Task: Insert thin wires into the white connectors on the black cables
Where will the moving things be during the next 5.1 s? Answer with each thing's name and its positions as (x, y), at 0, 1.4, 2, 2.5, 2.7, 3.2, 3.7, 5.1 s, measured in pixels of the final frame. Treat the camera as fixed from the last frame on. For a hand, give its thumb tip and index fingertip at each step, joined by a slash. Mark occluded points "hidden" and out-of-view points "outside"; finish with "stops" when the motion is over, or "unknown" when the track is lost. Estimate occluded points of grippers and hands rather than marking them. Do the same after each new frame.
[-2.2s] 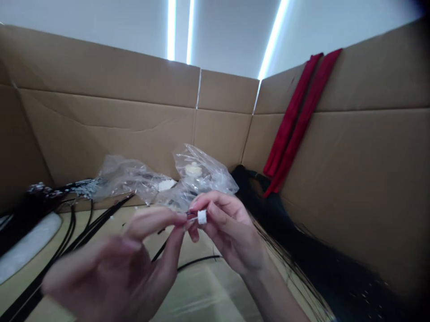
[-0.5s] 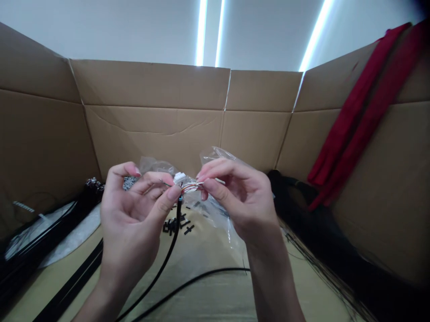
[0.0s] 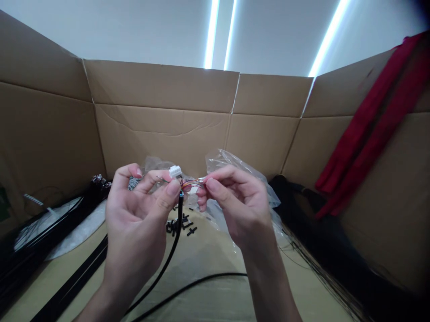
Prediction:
black cable with white connector: (178, 231) (175, 227) (174, 218) (187, 189) (196, 194) (202, 214) (183, 235) (210, 188)
left hand: (180, 180)/(147, 171) (184, 184)/(153, 172) (183, 184)/(156, 170) (190, 188)/(165, 176) (192, 195)/(173, 181) (201, 208)/(185, 189) (198, 191)/(183, 167) (202, 198)/(210, 198)
right hand: (205, 179)/(206, 184) (207, 195)/(197, 189) (195, 192)/(193, 189) (201, 185)/(202, 189) (205, 188)/(209, 196) (206, 208)/(209, 206) (201, 188)/(204, 187) (212, 180)/(214, 179)

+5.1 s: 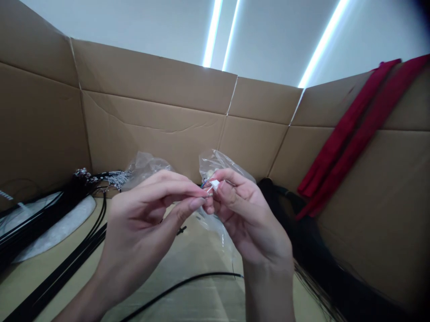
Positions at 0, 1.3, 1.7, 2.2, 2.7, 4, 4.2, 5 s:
black cable with white connector: (210, 189) (202, 189) (202, 188) (199, 187) (159, 233) (189, 192) (159, 237) (159, 236)
left hand: (200, 199)/(210, 200) (193, 206)/(203, 197) (192, 194)/(196, 194) (196, 199)/(198, 204) (193, 199)/(193, 214) (188, 202)/(190, 210) (184, 204)/(185, 212) (183, 200)/(183, 219)
right hand: (213, 180)/(215, 179) (206, 180)/(210, 178) (205, 180)/(214, 174) (207, 177)/(212, 174) (198, 183)/(201, 179) (197, 181)/(200, 175) (195, 188)/(200, 182) (191, 194)/(200, 188)

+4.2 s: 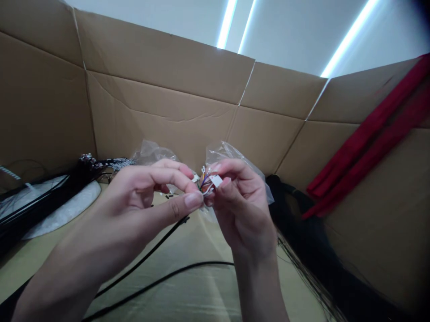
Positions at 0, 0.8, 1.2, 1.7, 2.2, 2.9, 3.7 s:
black cable with white connector: (172, 231) (173, 230) (173, 232) (175, 233) (175, 228) (191, 204) (208, 180)
left hand: (199, 195)/(200, 204) (200, 191)/(198, 212) (199, 196)/(193, 213) (198, 195)/(194, 204) (201, 188)/(193, 209) (204, 183)/(200, 203) (188, 184)/(205, 187)
right hand: (215, 177)/(222, 171) (213, 184)/(224, 178) (213, 188)/(221, 183) (212, 186)/(219, 183) (211, 186)/(222, 182) (204, 185)/(216, 184) (210, 180)/(220, 181)

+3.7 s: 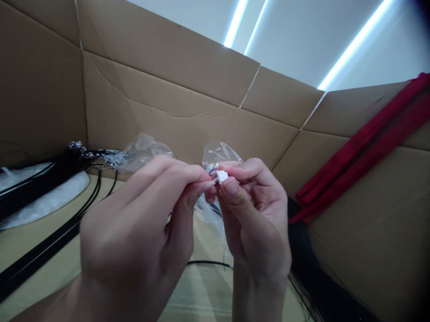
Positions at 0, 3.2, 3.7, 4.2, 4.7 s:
black cable with white connector: (216, 178) (242, 282) (231, 251) (208, 220) (190, 208)
thin black wire: hidden (255, 281) (292, 289) (272, 300) (249, 311)
left hand: (194, 181)/(212, 186) (262, 272)/(263, 256) (255, 253)/(276, 260) (229, 212)/(245, 219) (200, 197)/(215, 202)
right hand: (219, 178)/(231, 181) (260, 282)/(258, 281) (313, 251)/(293, 238) (260, 205)/(264, 209) (222, 198)/(210, 208)

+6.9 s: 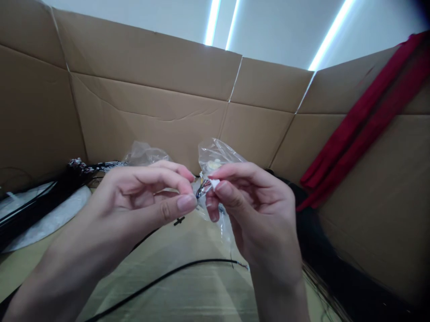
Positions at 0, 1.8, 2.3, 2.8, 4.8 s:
black cable with white connector: (200, 191) (211, 184) (193, 190) (191, 190) (180, 191)
thin black wire: (230, 249) (213, 243) (206, 242) (194, 243) (205, 252)
right hand: (209, 180)/(215, 177) (216, 175)/(222, 175) (209, 189)/(218, 183) (201, 187)/(212, 180) (194, 196)/(199, 194)

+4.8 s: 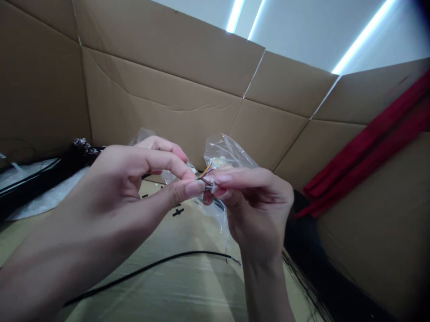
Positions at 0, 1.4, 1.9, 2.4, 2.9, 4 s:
black cable with white connector: (200, 180) (159, 228) hidden hidden hidden hidden
right hand: (212, 187)/(224, 184) (180, 172)/(175, 163) unknown

